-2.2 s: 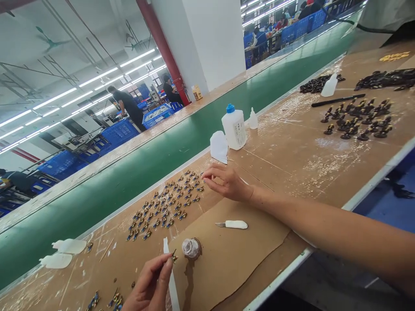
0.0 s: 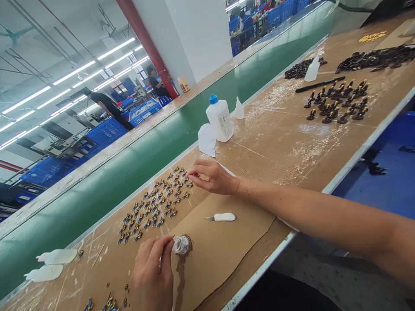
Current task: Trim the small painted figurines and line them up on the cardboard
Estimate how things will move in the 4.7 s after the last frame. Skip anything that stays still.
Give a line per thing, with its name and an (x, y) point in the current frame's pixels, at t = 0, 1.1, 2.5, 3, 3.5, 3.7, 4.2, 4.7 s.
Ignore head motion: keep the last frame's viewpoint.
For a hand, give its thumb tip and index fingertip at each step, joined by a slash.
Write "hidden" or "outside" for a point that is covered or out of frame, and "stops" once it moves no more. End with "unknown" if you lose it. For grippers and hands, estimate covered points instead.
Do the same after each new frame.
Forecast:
small blue and gold figurine: (173, 239) outside outside outside outside stops
left hand: (170, 242)/(173, 240) outside outside outside outside outside outside outside
right hand: (192, 176)/(190, 180) (189, 185)/(186, 188) (193, 177)/(190, 180) (192, 176)/(191, 179) stops

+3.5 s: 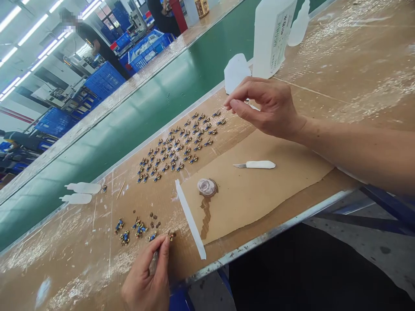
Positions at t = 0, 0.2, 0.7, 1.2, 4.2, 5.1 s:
small blue and gold figurine: (172, 236) (171, 235) (172, 234) (173, 234) outside outside
right hand: (234, 101)/(228, 109) (235, 100)/(228, 109) (237, 99)/(228, 108) (236, 98)/(229, 108) outside outside

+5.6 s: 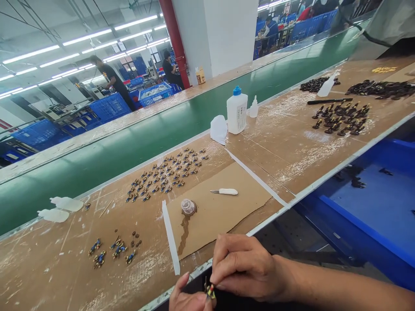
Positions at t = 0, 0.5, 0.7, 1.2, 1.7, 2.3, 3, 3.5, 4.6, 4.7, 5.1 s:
small blue and gold figurine: (210, 290) (163, 211) (169, 174) (194, 147) hidden hidden hidden hidden hidden hidden hidden
right hand: (220, 286)/(212, 283) (241, 188)/(233, 185) (242, 178)/(235, 176) (242, 179)/(234, 174) (244, 180)/(238, 176) (240, 181)/(236, 177) stops

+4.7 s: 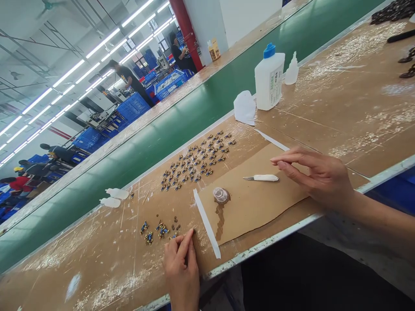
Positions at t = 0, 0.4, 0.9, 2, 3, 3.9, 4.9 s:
small blue and gold figurine: (174, 237) (174, 237) (174, 237) (174, 246) (179, 245) (245, 282) (245, 275)
left hand: (191, 242)/(192, 230) (188, 245)/(187, 233) (174, 245)/(170, 238) (172, 253)/(170, 249) (180, 252)/(173, 244) (249, 288)/(239, 279) (258, 282)/(242, 273)
right hand: (281, 164)/(273, 162) (281, 165)/(274, 162) (283, 164)/(273, 164) (284, 163)/(273, 163) (283, 164)/(273, 164) (256, 289)/(250, 285) (257, 272)/(254, 274)

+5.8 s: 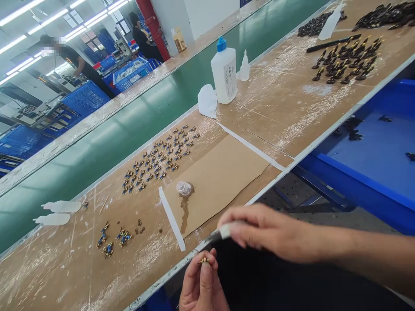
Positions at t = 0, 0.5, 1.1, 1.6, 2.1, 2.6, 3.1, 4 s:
white-handled craft knife: (219, 234) (238, 265) (236, 267) (237, 264) (237, 260) (225, 237) (228, 242) (240, 259)
small blue and gold figurine: (204, 260) (221, 276) (221, 280) (219, 279) (218, 274) (208, 256) (216, 262) (227, 272)
left hand: (207, 264)/(200, 257) (226, 288)/(220, 271) (224, 295)/(220, 277) (223, 289)/(219, 277) (224, 282)/(220, 273) (208, 260)/(205, 256) (216, 262)/(209, 260) (231, 282)/(224, 272)
right hand: (227, 224)/(226, 234) (234, 288)/(241, 285) (231, 289)/(238, 287) (232, 287)/(240, 282) (231, 273)/(249, 271) (226, 242)/(235, 248) (227, 246)/(234, 258) (238, 281)/(245, 286)

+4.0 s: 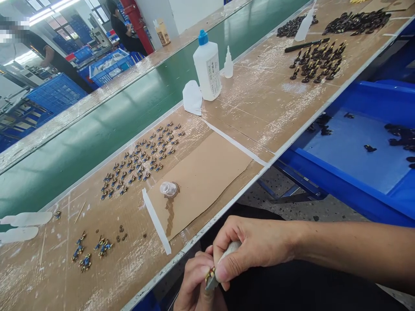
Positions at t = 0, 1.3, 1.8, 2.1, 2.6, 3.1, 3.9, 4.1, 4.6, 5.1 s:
white-handled craft knife: (223, 259) (206, 229) (205, 230) (208, 257) (204, 237) (206, 247) (216, 262) (217, 262) (214, 259) (205, 232)
small blue and gold figurine: (211, 274) (195, 246) (187, 252) (174, 256) (179, 260) (180, 263) (198, 275) (199, 278) (195, 277) (191, 257)
left hand: (214, 284)/(208, 274) (195, 248)/(194, 249) (187, 253)/(185, 249) (177, 257)/(175, 254) (177, 257)/(181, 259) (182, 264)/(176, 263) (201, 278)/(192, 274) (208, 284)/(198, 279) (204, 279)/(193, 276) (195, 256)/(190, 254)
right hand: (220, 284)/(227, 287) (207, 224)/(215, 238) (203, 234)/(205, 246) (206, 262)/(208, 279) (201, 240)/(197, 258) (205, 249)/(210, 266) (210, 280)/(219, 293) (212, 281)/(223, 292) (212, 263)/(218, 279) (204, 231)/(209, 249)

